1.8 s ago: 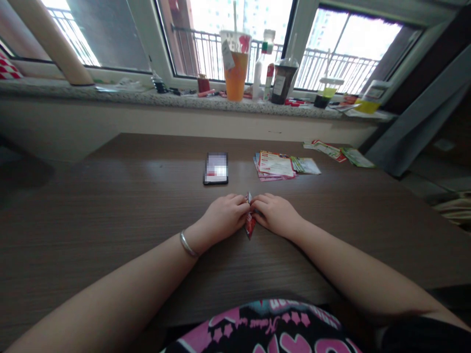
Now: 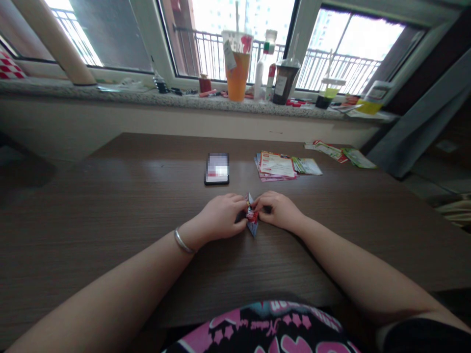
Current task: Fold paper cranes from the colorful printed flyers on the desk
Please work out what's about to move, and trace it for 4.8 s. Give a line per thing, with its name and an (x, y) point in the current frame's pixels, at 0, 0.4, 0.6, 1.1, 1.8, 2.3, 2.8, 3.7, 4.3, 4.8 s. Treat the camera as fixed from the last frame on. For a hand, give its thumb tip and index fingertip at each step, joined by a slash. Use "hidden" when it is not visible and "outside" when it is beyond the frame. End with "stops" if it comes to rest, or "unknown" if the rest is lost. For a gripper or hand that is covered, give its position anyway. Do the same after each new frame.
left hand: (247, 220)/(249, 213) (248, 219)/(247, 215) (247, 216)/(247, 214) (248, 215)/(244, 214) (247, 213)/(246, 213) (247, 214)/(244, 214) (246, 215)/(244, 213) (246, 212)/(245, 213) (246, 209)/(243, 202) (248, 210)/(246, 206)

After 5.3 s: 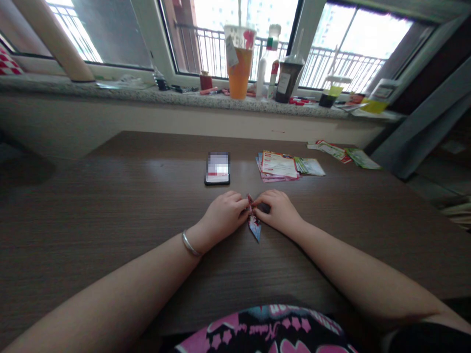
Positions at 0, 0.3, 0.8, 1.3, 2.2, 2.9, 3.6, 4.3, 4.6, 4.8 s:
folded red and blue flyer paper: (254, 219) (254, 219) (254, 219) (254, 219) (254, 215) (255, 208) (257, 211) (256, 217) (254, 216) (252, 215)
left hand: (250, 211)/(246, 211) (250, 211)/(248, 211) (250, 211)/(247, 209) (249, 211)/(253, 199) (251, 218)/(246, 207) (250, 210)/(253, 207) (251, 215)/(255, 215) (251, 211)/(249, 211) stops

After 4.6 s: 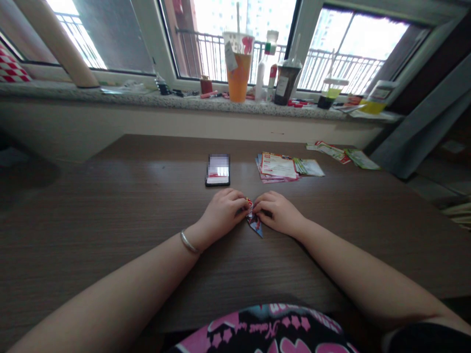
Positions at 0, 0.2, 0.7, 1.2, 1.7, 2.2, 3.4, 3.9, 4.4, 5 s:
folded red and blue flyer paper: (253, 217) (252, 216) (252, 211) (252, 211) (253, 209) (252, 209) (251, 205) stops

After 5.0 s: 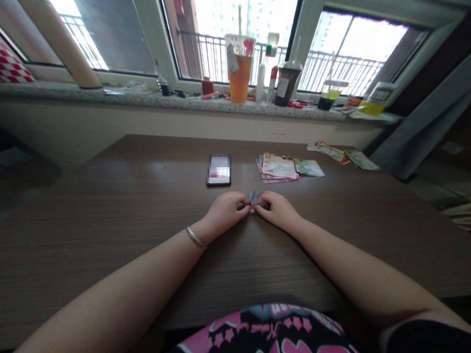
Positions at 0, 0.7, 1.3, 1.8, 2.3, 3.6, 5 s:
left hand: (250, 208)/(247, 210) (251, 209)/(246, 202) (249, 208)/(249, 208) (250, 208)/(250, 199) (248, 209)/(247, 209) (250, 210)/(250, 212) (248, 208)/(247, 207)

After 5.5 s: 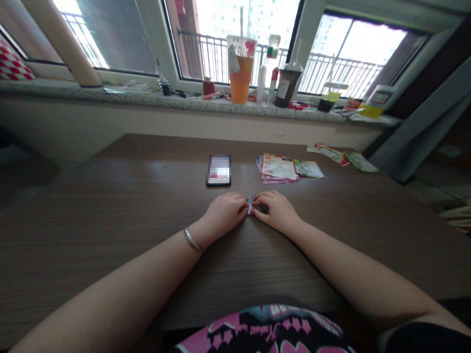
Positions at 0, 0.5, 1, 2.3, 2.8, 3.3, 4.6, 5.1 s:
left hand: (248, 209)/(250, 208) (247, 210)/(250, 209) (242, 213)/(254, 206) (247, 209)/(242, 212) (246, 210)/(242, 209) (246, 210)/(245, 209) (250, 213)/(245, 214) (240, 211)/(239, 213)
right hand: (253, 211)/(253, 208) (251, 212)/(255, 205) (255, 210)/(254, 207) (257, 208)/(258, 211) (256, 210)/(256, 209) (255, 210)/(255, 209) (257, 213)/(258, 215) (258, 212)/(261, 214)

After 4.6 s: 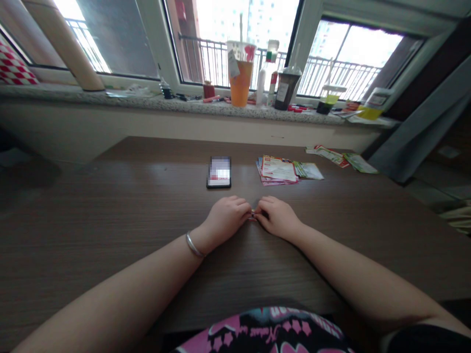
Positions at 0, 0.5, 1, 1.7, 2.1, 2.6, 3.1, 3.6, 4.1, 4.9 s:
left hand: (251, 214)/(246, 216) (240, 212)/(239, 215) (249, 215)/(245, 216) stops

